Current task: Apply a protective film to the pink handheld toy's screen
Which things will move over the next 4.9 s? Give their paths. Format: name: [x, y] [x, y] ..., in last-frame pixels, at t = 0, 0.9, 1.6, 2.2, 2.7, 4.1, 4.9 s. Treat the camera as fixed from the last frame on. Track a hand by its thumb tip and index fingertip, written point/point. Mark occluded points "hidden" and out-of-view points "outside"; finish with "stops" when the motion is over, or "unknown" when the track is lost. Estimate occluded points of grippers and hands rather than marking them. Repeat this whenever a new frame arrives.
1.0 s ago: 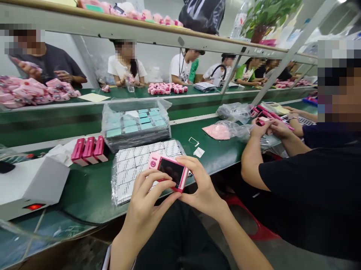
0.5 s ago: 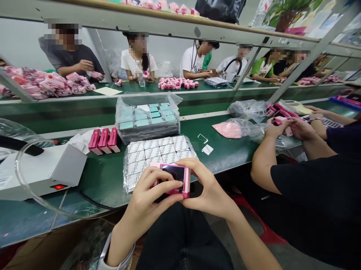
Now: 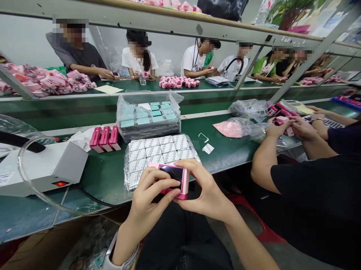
pink handheld toy: [170, 180] [174, 175] [170, 170] [167, 175] [202, 180] [134, 196] hidden
left hand: [175, 187]/[179, 185] [177, 191]/[183, 189] [170, 187]/[175, 186] [147, 187]/[152, 188] [164, 140]/[166, 142] [147, 183]/[150, 172] unknown
right hand: [178, 195]/[174, 167] [183, 191]/[188, 164] [184, 183]/[177, 169] [186, 184]/[171, 179] [216, 190]/[211, 182] [175, 165]/[168, 156] [168, 163]/[170, 156]

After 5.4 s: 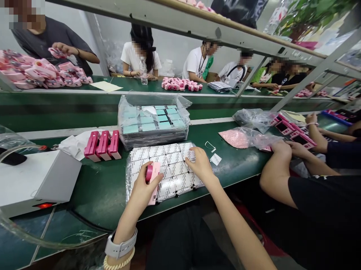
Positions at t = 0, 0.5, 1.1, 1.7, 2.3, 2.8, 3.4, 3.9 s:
pink handheld toy: hidden [153, 182] [152, 182] [158, 186] [183, 196] [183, 199] [184, 201] [185, 204]
black-bordered clear screen film: hidden hidden hidden [205, 141] [195, 190] [193, 193] stops
white and blue film backing paper: hidden hidden hidden hidden [196, 190] [197, 194] [196, 197] [201, 196]
right hand: [188, 158]/[187, 152] [183, 160]/[184, 155] [184, 158]/[182, 157] [215, 142]/[212, 143] [206, 200]/[208, 201] [205, 208]/[209, 207] [204, 218]/[201, 220] [209, 216]/[206, 218]

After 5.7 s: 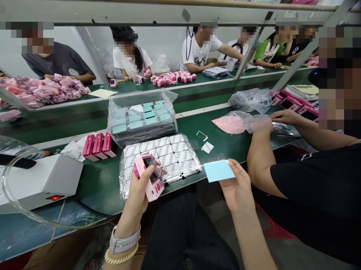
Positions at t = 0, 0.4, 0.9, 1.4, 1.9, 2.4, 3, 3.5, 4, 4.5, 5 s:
pink handheld toy: [149, 177] [149, 178] [157, 185] [157, 185] [154, 193] [156, 201] [158, 205] [160, 208] stops
black-bordered clear screen film: [159, 170] [159, 173] [164, 177] [163, 177] [190, 153] [189, 157] [178, 168] [154, 203] stops
white and blue film backing paper: [219, 171] [216, 141] [200, 147] [206, 149] stops
left hand: [155, 163]/[154, 161] [157, 165]/[151, 157] [165, 171]/[157, 161] [165, 172]/[152, 162] [134, 177]/[156, 169] [135, 180]/[147, 166] [137, 182]/[151, 167] [137, 186]/[150, 168] [138, 186]/[149, 169] [138, 185]/[150, 169] [140, 184]/[151, 168]
right hand: [228, 162]/[224, 163] [222, 142]/[223, 143] [195, 140]/[193, 143] [162, 169]/[161, 172] [205, 147]/[209, 153] [197, 149]/[208, 161] [190, 154]/[201, 165] [164, 184]/[170, 188] [163, 183]/[169, 187] stops

